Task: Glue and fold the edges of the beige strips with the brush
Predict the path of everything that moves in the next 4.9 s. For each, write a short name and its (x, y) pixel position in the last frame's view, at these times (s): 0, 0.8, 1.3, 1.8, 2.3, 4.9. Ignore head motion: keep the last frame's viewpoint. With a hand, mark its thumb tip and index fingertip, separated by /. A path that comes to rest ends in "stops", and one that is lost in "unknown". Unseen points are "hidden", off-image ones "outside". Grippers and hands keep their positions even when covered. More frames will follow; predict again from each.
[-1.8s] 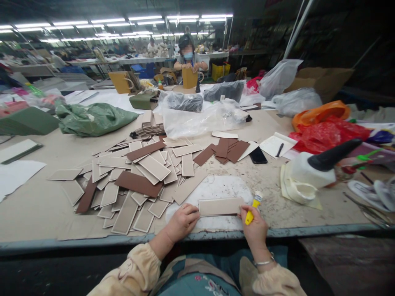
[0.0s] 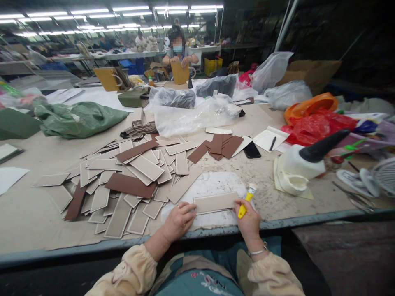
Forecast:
yellow-handled glue brush: (246, 203) (248, 200) (248, 200) (242, 201) (233, 201) (246, 179)
beige strip with pale border: (216, 203) (216, 202) (215, 203) (214, 203) (211, 202) (158, 148)
left hand: (193, 216)/(197, 217) (194, 215)/(198, 217) (195, 215)/(197, 217) (194, 215)/(197, 217) (194, 215)/(196, 217) (204, 151)/(199, 145)
right hand: (236, 203)/(236, 203) (236, 200)/(236, 200) (237, 200)/(237, 199) (233, 205)/(230, 204) (222, 216)/(223, 206) (236, 183)/(235, 181)

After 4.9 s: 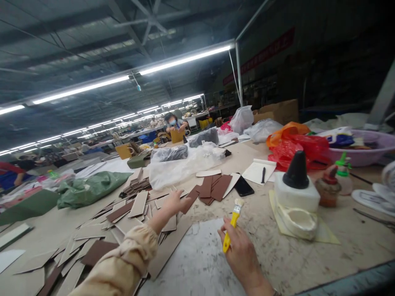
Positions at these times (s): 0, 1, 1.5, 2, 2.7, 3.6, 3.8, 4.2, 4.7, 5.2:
yellow-handled glue brush: (232, 225) hidden hidden hidden (228, 248) (214, 254) (222, 252) (246, 244) (228, 253) (243, 248)
pale beige backing strip: hidden hidden hidden (217, 280) (215, 268) (213, 263) (214, 264) stops
left hand: (188, 198)/(183, 193) (172, 236)/(177, 231) unknown

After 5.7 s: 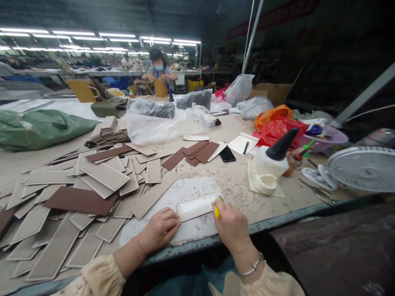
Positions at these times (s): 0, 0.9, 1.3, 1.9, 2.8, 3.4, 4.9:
yellow-handled glue brush: (217, 208) (229, 199) (201, 210) (229, 208) (227, 202) (241, 201) (209, 216)
right hand: (216, 207)/(215, 209) (227, 194)/(225, 203) (203, 204)/(200, 213) (224, 205)/(223, 203) (223, 201)/(221, 200) (236, 197)/(231, 201) (207, 213)/(206, 210)

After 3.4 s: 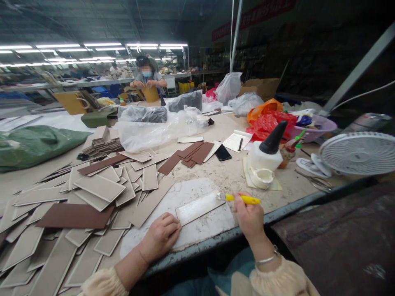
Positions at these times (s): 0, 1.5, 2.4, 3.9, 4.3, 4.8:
yellow-handled glue brush: (238, 198) (209, 217) (239, 196) (228, 200) (236, 191) (227, 195)
pale beige backing strip: (199, 208) (198, 207) (201, 208) (203, 227) (202, 212) (201, 214)
plain beige insert strip: hidden hidden hidden (195, 211) (205, 200) (199, 205)
left hand: (180, 227)/(183, 231) (180, 228)/(182, 232) (177, 229)/(177, 230) (179, 229)/(178, 216) (171, 224)/(177, 220) (174, 226)/(180, 223)
right hand: (233, 195)/(230, 199) (206, 215)/(205, 211) (235, 196)/(235, 190) (218, 202)/(219, 203) (226, 193)/(229, 194) (219, 197)/(221, 198)

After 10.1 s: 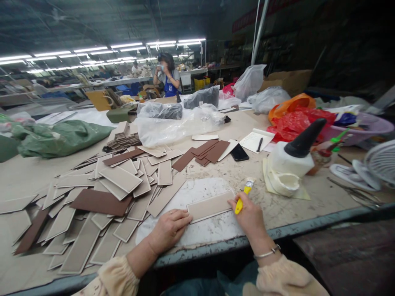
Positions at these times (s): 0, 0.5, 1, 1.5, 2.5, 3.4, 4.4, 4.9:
yellow-handled glue brush: (243, 198) (247, 197) (249, 196) (244, 200) (242, 200) (244, 200) (262, 196) (263, 197)
plain beige insert strip: (211, 207) (211, 206) (211, 206) (213, 204) (212, 204) (213, 205) (223, 215) (226, 223)
left hand: (186, 224)/(194, 219) (186, 224)/(193, 221) (187, 225)/(192, 224) (187, 225)/(192, 225) (188, 224)/(192, 225) (194, 224)/(192, 229) (230, 185)/(229, 197) (232, 188)/(228, 194)
right hand: (232, 199)/(236, 203) (232, 199)/(238, 200) (235, 198)/(242, 199) (230, 203)/(236, 207) (228, 202)/(234, 205) (230, 199)/(238, 201) (239, 196)/(248, 198) (241, 195)/(252, 194)

